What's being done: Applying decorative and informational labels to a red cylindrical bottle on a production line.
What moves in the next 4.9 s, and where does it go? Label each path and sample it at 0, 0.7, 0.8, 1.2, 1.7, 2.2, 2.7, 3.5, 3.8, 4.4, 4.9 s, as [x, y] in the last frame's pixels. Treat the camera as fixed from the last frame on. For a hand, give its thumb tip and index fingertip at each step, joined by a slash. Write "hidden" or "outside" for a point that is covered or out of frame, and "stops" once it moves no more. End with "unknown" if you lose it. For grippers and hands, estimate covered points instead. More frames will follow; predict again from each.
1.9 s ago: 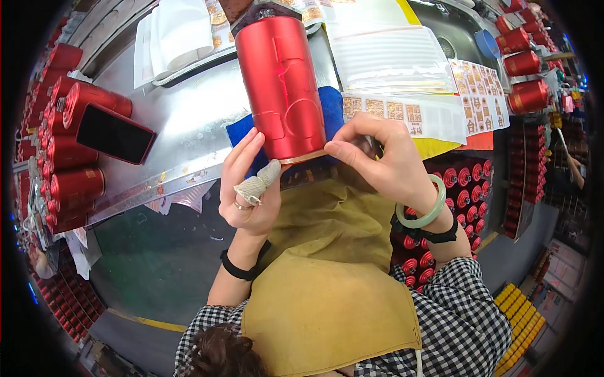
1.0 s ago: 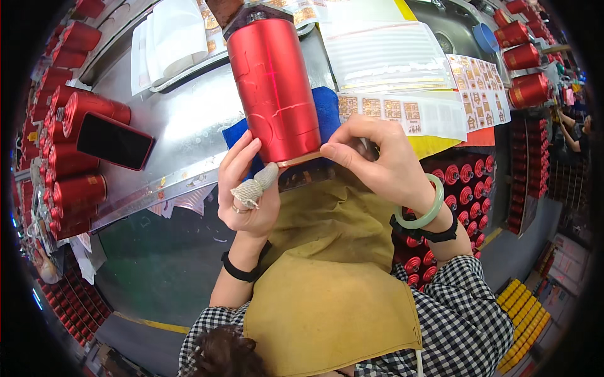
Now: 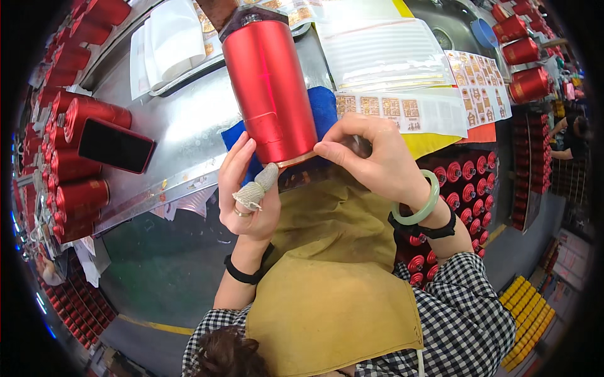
dark flat scraper card: [358, 146] [358, 146] [356, 146] [354, 146] [351, 147] [350, 140] [345, 157] [345, 152] [345, 152] [351, 150] [354, 149]
left hand: [274, 159]/[248, 145] [285, 158]/[269, 147] [281, 162]/[260, 145] [279, 159]/[265, 144] [285, 160]/[267, 145] [272, 161]/[252, 142] [281, 160]/[275, 162] [280, 158]/[275, 152] [278, 160]/[274, 153] [279, 160]/[278, 155] [298, 164]/[275, 143]
right hand: [320, 150]/[329, 147] [320, 149]/[332, 147] [317, 150]/[330, 149] [317, 151]/[331, 150] [314, 151]/[328, 150] [338, 141]/[333, 128] [320, 155]/[328, 144] [320, 149]/[326, 142] [320, 148]/[325, 143] [324, 146]/[329, 144] [353, 147]/[349, 131]

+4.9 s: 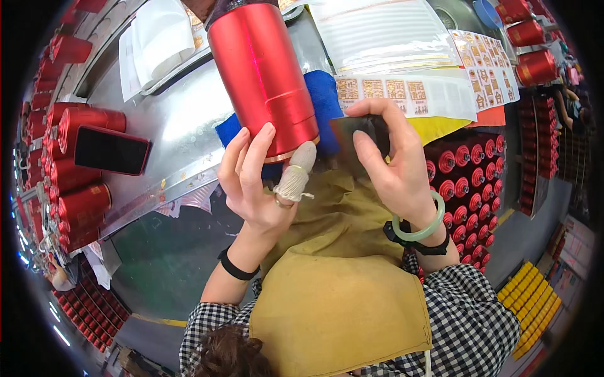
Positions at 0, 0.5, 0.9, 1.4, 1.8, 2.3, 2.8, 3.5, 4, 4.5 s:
dark flat scraper card: [357, 137] [321, 143] [319, 145] [311, 159] [316, 160] [318, 158] stops
thin gold strip decal: [284, 156] [282, 153] [285, 152] [294, 146] [292, 147] [290, 149] [282, 152] [285, 151] [277, 153] [282, 149]
left hand: [298, 155]/[270, 135] [284, 150]/[252, 120] [290, 142]/[251, 97] [293, 132]/[278, 89] [293, 133]/[278, 89] [289, 136]/[275, 94] [279, 143]/[245, 103] [283, 143]/[260, 101] [275, 143]/[230, 107] [265, 145]/[236, 116]
right hand: [355, 134]/[350, 117] [334, 172]/[320, 161] [337, 169]/[323, 159] [338, 153]/[318, 155] [343, 145]/[322, 151] [342, 144]/[323, 149] [345, 145]/[327, 147] [346, 145]/[324, 148] [347, 138]/[326, 140] [347, 150]/[330, 148]

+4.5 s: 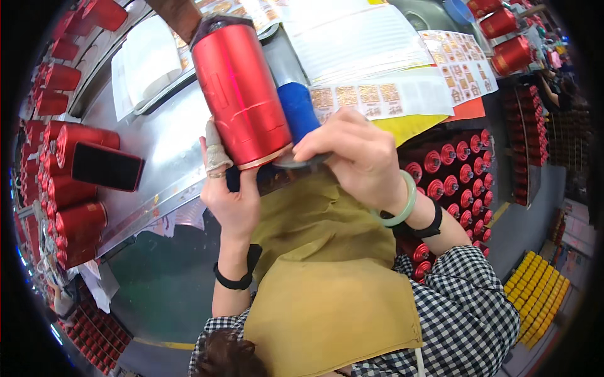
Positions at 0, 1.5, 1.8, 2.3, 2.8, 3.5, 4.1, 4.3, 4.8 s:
red cylindrical bottle: [241, 94] [236, 106] [236, 107] [237, 109] [247, 103] stops
dark flat scraper card: [298, 160] hidden hidden hidden outside [261, 28] stops
thin gold strip decal: [265, 159] [262, 169] [264, 169] [266, 172] [276, 169] [271, 166] stops
gold Chinese-character decal: hidden [426, 51] [429, 53] [404, 19] outside [238, 77] stops
left hand: [250, 157]/[222, 131] [260, 156]/[204, 123] [258, 158]/[206, 124] [251, 159]/[208, 126] [270, 156]/[214, 112] [251, 95]/[203, 75] [249, 94]/[212, 74] stops
right hand: [324, 153]/[306, 151] [434, 40]/[433, 33] [421, 38]/[419, 33] [404, 15]/[404, 13] outside [236, 49]/[225, 36] [229, 45]/[227, 33] stops

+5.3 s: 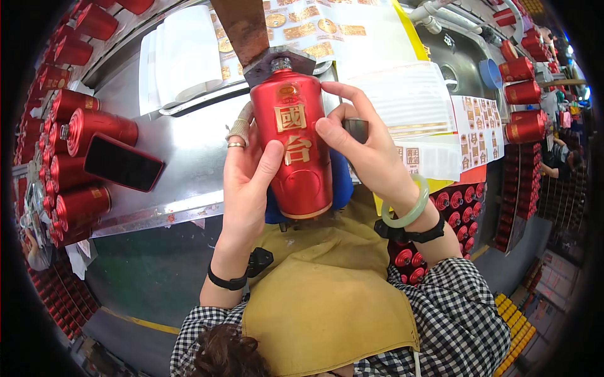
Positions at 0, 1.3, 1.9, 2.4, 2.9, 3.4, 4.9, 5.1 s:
dark flat scraper card: [355, 130] [353, 133] [353, 117] [291, 64] [333, 132] [358, 109] [328, 86] [328, 82]
right hand: [314, 128]/[322, 90] [317, 128]/[318, 98] [351, 112]/[356, 74] [316, 67]/[281, 44] [339, 119]/[338, 101] [363, 98]/[355, 83] [298, 101]/[311, 73] [298, 95]/[310, 68]

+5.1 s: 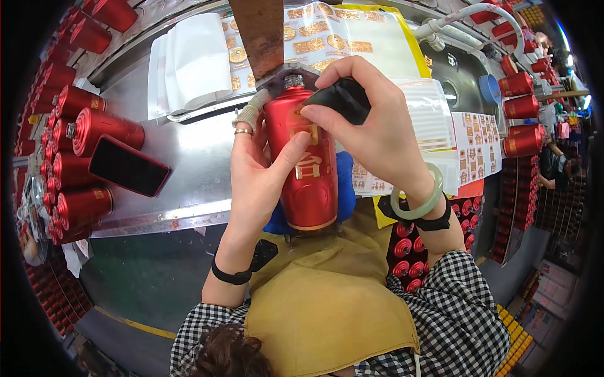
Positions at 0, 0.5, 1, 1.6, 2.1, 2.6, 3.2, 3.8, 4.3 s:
dark flat scraper card: [341, 101] [342, 100] [363, 116] [351, 123] [352, 121] [352, 122] [351, 125] [351, 123] [351, 111]
left hand: [307, 136]/[271, 92] [310, 136]/[271, 92] [303, 128]/[272, 92] [271, 119]/[269, 91] [298, 121]/[275, 88] [307, 120]/[281, 87] [289, 117]/[279, 89] [282, 116]/[278, 89] [289, 104]/[285, 92]
right hand: [312, 111]/[324, 86] [311, 114]/[325, 88] [318, 123]/[331, 93] [308, 128]/[323, 97] [308, 126]/[323, 97] [319, 120]/[324, 97] [312, 127]/[322, 96] [310, 126]/[322, 97] [310, 107]/[314, 95]

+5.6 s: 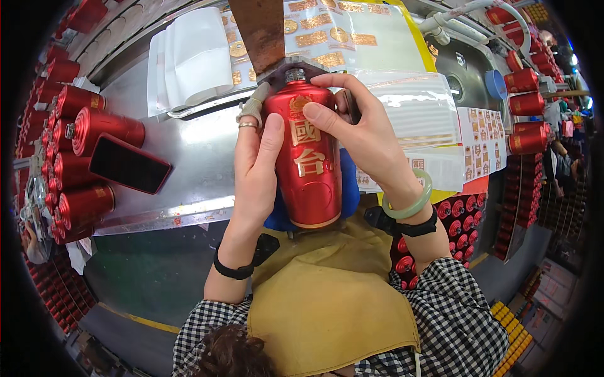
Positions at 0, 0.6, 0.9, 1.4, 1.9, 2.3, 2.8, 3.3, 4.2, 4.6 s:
dark flat scraper card: [351, 107] [357, 115] [348, 78] [302, 93] [277, 98] [284, 152] [329, 91] [330, 136] [330, 217] [365, 162]
gold Chinese-character decal: [306, 140] [305, 140] [305, 140] [305, 138] [302, 139] [306, 156] [291, 136] [305, 134] stops
left hand: [277, 117]/[270, 89] [277, 114]/[267, 89] [278, 106]/[277, 85] [284, 129]/[279, 101] [216, 137]/[273, 103] [217, 164]/[260, 122] [223, 155]/[274, 121] [201, 179]/[259, 126] [266, 203]/[264, 111] [324, 180]/[314, 118]
right hand: [304, 111]/[314, 90] [332, 93]/[331, 74] [353, 78]/[344, 56] [312, 91]/[293, 74] [302, 100]/[294, 86] [306, 147]/[290, 136] [344, 95]/[332, 85] [300, 103]/[298, 96] [349, 214]/[339, 204] [360, 169]/[371, 144]

